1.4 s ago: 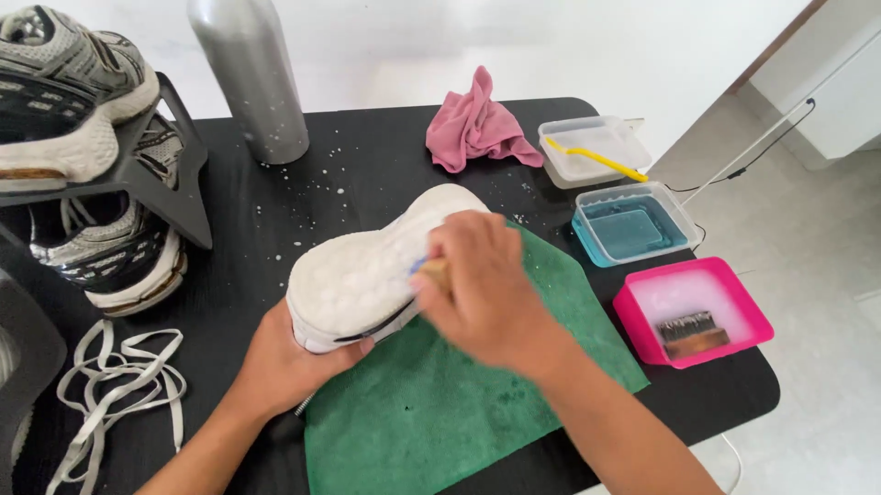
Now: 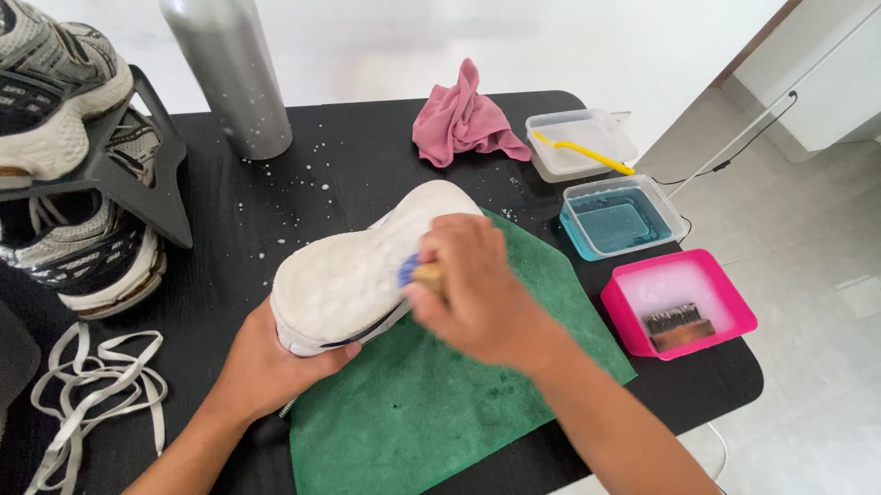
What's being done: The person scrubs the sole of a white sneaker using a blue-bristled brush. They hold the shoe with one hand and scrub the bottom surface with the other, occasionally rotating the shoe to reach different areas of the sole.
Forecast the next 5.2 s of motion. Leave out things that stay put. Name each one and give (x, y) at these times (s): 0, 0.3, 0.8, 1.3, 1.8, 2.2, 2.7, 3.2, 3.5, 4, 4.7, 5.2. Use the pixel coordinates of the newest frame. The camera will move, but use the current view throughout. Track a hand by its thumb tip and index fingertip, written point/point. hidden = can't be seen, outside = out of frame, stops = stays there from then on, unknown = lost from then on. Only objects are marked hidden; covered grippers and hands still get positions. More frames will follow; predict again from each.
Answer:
wooden brush with blue bristles: (424, 274) (473, 239) (474, 244) (485, 227) (482, 232) (482, 233) (481, 248) (481, 247) (380, 321) (349, 327) stops
left hand: (354, 348)/(331, 272) (356, 350)/(329, 274) (354, 359)/(328, 277) (374, 397)/(344, 283) (383, 398)/(350, 284) (382, 398)/(350, 284) (383, 394)/(351, 282) (371, 395)/(354, 281) (369, 387)/(340, 273) (368, 387)/(348, 274) (366, 387)/(347, 274) (361, 384)/(349, 274)
right hand: (415, 285)/(428, 257) (464, 239)/(478, 233) (466, 245)/(478, 237) (458, 245)/(484, 198) (487, 235)/(470, 203) (479, 238)/(473, 197) (465, 241)/(487, 198) (458, 280)/(503, 197) (394, 396)/(362, 251) (360, 409)/(297, 280) (357, 408)/(314, 318) (367, 423)/(310, 356)

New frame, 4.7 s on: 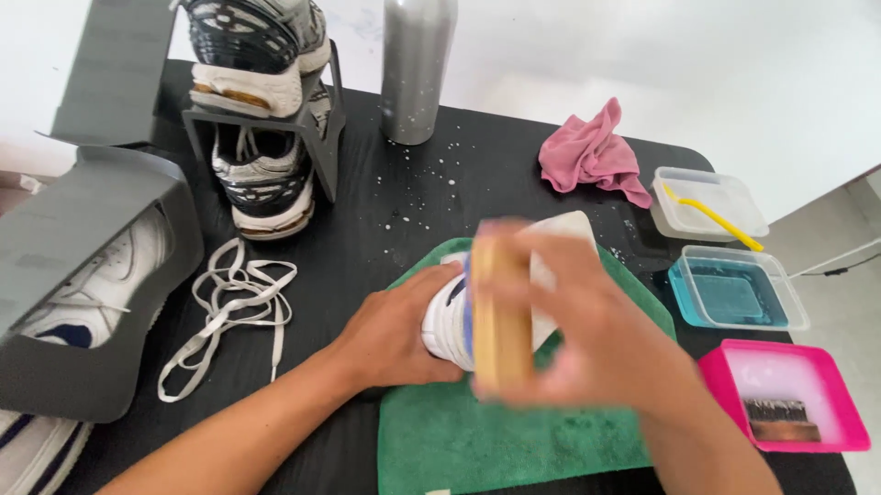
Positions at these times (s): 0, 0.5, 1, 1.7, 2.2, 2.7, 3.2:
wooden brush with blue bristles: (498, 312) (490, 315) (495, 319) (507, 289) (501, 338) (505, 327) (493, 317)
right hand: (475, 387)/(475, 292) (480, 404)/(460, 325) (473, 398)/(453, 316) (485, 387)/(486, 294) (484, 407)/(484, 324) (492, 416)/(473, 319) (485, 398)/(483, 282)

